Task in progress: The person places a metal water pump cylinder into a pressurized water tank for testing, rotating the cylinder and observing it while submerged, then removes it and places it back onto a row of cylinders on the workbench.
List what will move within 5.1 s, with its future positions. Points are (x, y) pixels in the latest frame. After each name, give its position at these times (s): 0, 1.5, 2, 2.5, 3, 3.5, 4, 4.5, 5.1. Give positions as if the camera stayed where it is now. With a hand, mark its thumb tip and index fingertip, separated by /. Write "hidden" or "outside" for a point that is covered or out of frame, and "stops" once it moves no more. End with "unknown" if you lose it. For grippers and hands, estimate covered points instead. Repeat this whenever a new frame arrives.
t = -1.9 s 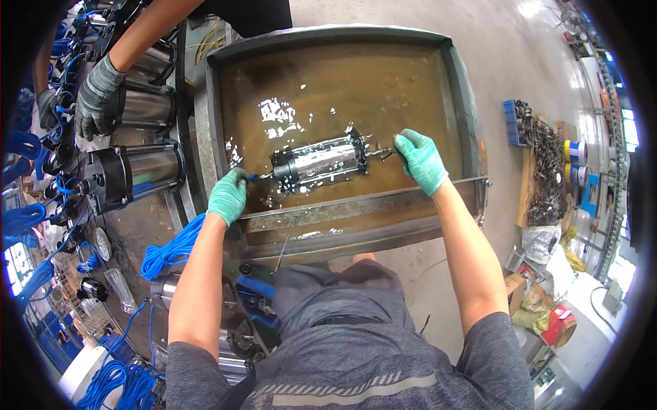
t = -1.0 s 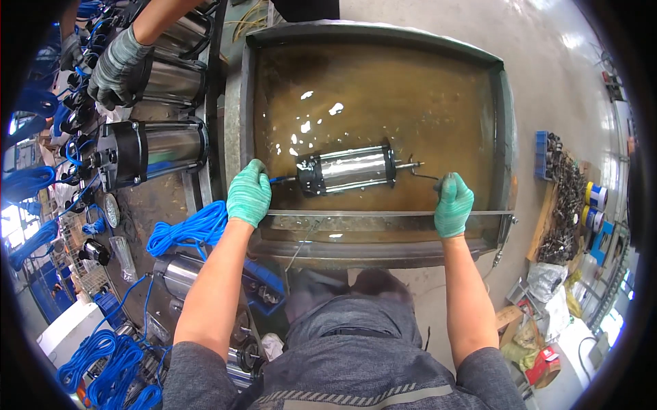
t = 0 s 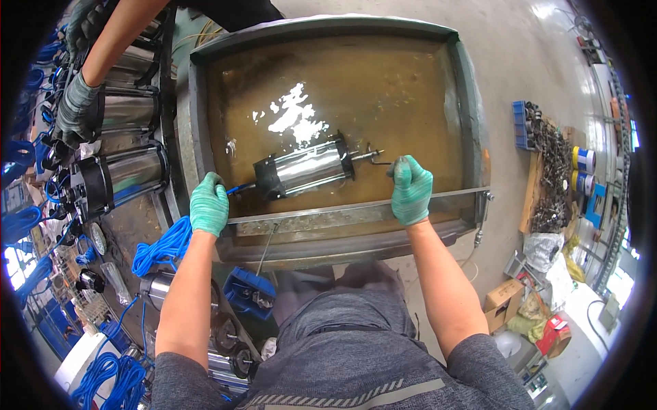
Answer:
steel pump cylinder with black cap: (304, 170) (302, 171) (255, 205) (295, 297) (325, 263) (326, 233) stops
coiled blue power cable: (162, 249) (162, 249) (147, 268) (152, 282) (156, 278) (153, 261) (155, 269) stops
metal wire hook: (385, 164) (381, 161) (431, 202) (439, 295) (448, 280) (425, 302) (431, 268) hidden hidden
left hand: (219, 185)/(221, 181) (211, 171)/(218, 168) (120, 240)/(136, 230) (148, 296)/(160, 282) (183, 256)/(186, 253) (210, 241)/(205, 217) (199, 254)/(194, 229) (233, 271)/(232, 243) (239, 241)/(238, 237)
right hand: (398, 157)/(394, 173) (406, 123)/(397, 149) (537, 159)/(502, 200) (525, 261)/(499, 296) (486, 255)/(471, 274) (430, 294)/(427, 288) (446, 257)/(448, 252) (444, 225)/(449, 222) (405, 245)/(416, 233)

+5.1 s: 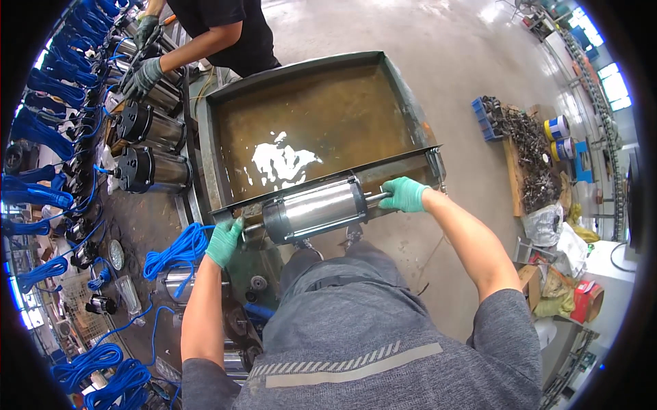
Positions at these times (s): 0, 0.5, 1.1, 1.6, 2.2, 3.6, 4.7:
metal socket wrench: (249, 229) (252, 227) (251, 227) (252, 227) (253, 228) (225, 213) (223, 221)
left hand: (248, 222)/(247, 225) (250, 239)/(246, 222) (255, 234)/(247, 215) (245, 220)/(245, 214) (253, 232)/(251, 223) (224, 215)/(218, 213) (219, 247)/(215, 238)
right hand: (383, 207)/(390, 199) (382, 175)/(387, 204) (387, 200)/(392, 199) (392, 203)/(397, 191) (388, 185)/(395, 196) (393, 203)/(387, 198) (444, 166)/(441, 165)

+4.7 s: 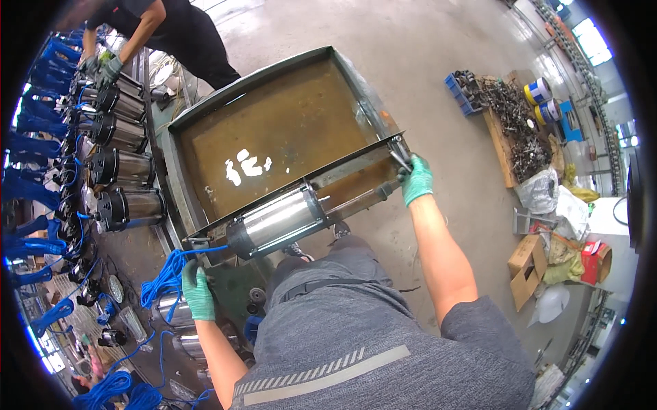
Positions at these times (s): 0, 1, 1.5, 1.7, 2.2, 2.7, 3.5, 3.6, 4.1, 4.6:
steel pump cylinder with black cap: (277, 222) (294, 216) (292, 217) (288, 219) (240, 240) (151, 271) (160, 275) stops
coiled blue power cable: (164, 279) (168, 278) (104, 324) (81, 368) (74, 381) hidden (89, 371) (80, 370) (72, 360) (76, 361)
left hand: (200, 267)/(196, 260) (180, 281)/(172, 257) (112, 308)/(111, 309) (77, 345)/(79, 348) unknown
right hand: (414, 154)/(411, 154) (338, 195)/(343, 184) (332, 192)/(340, 175) (331, 192)/(332, 178) (289, 209)/(287, 207) (168, 242)/(182, 242) (192, 243)/(206, 232) (201, 238)/(211, 232) (242, 218)/(249, 222) (277, 207)/(279, 212)

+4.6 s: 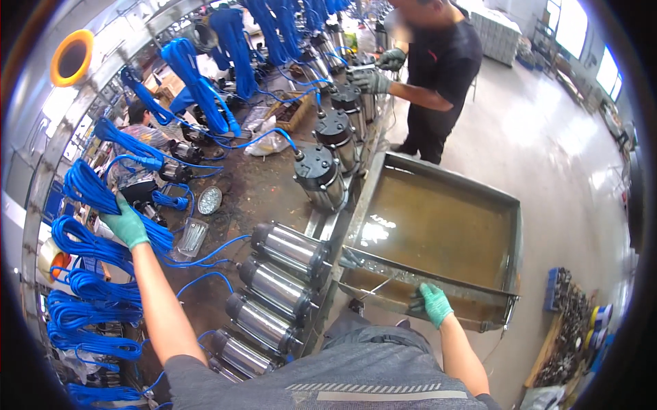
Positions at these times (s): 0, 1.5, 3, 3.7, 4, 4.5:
steel pump cylinder with black cap: (321, 178) (405, 283) (415, 291) (417, 295) (419, 293) (432, 294)
coiled blue power cable: (198, 85) (198, 85) (195, 72) (319, 206) stops
left hand: (118, 194)/(105, 202) (362, 226)/(361, 258) (232, 109)/(224, 100) (371, 247)/(374, 235) (383, 278)/(369, 276) (375, 273)/(370, 266)
right hand: (422, 285)/(417, 288) (439, 284)/(429, 285) (459, 290)/(453, 290) (456, 293)/(448, 296) (457, 293)/(450, 296) (473, 293)/(469, 298)

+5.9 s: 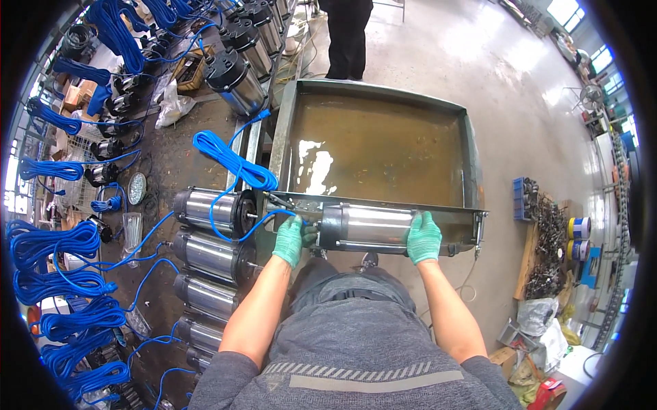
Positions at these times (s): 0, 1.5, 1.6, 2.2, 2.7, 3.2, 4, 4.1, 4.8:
steel pump cylinder with black cap: (370, 229) (345, 220) (344, 219) (336, 216) (330, 215) (342, 220) stops
metal air inlet fitting: (475, 228) (453, 226) (436, 232) (419, 224) (412, 220) (402, 218) stops
left hand: (298, 214)/(306, 217) (321, 227)/(298, 212) (319, 227)/(295, 211) (308, 224)/(284, 209) (303, 224)/(276, 201) (319, 227)/(302, 214) (314, 227)/(286, 210) (313, 226)/(288, 211) (319, 228)/(292, 212)
right hand: (417, 214)/(419, 218) (458, 237)/(454, 234) (443, 239)/(441, 235) (421, 227)/(421, 220) (413, 222)/(411, 217) (413, 209)/(404, 226) (418, 210)/(409, 229) stops

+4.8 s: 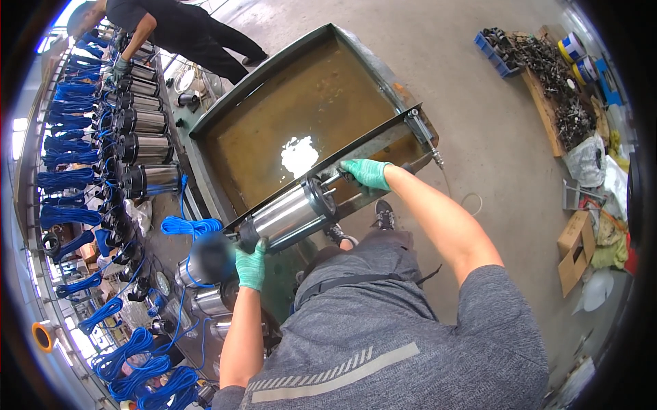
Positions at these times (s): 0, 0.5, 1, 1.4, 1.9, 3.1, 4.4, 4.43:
metal air inlet fitting: (332, 179) (334, 180) (339, 176) (336, 176) (338, 178) (341, 175) (351, 172) (351, 172)
air nozzle with hose: (427, 138) (427, 138) (427, 138) (427, 138) (427, 138) (427, 138) (423, 117) (419, 117)
right hand: (340, 161)/(352, 181) (345, 173)/(344, 167) (346, 183)/(339, 169) (341, 163)/(343, 167) (334, 164)/(343, 179) (345, 181)/(351, 173) (407, 103)/(423, 100) (407, 102)/(421, 97)

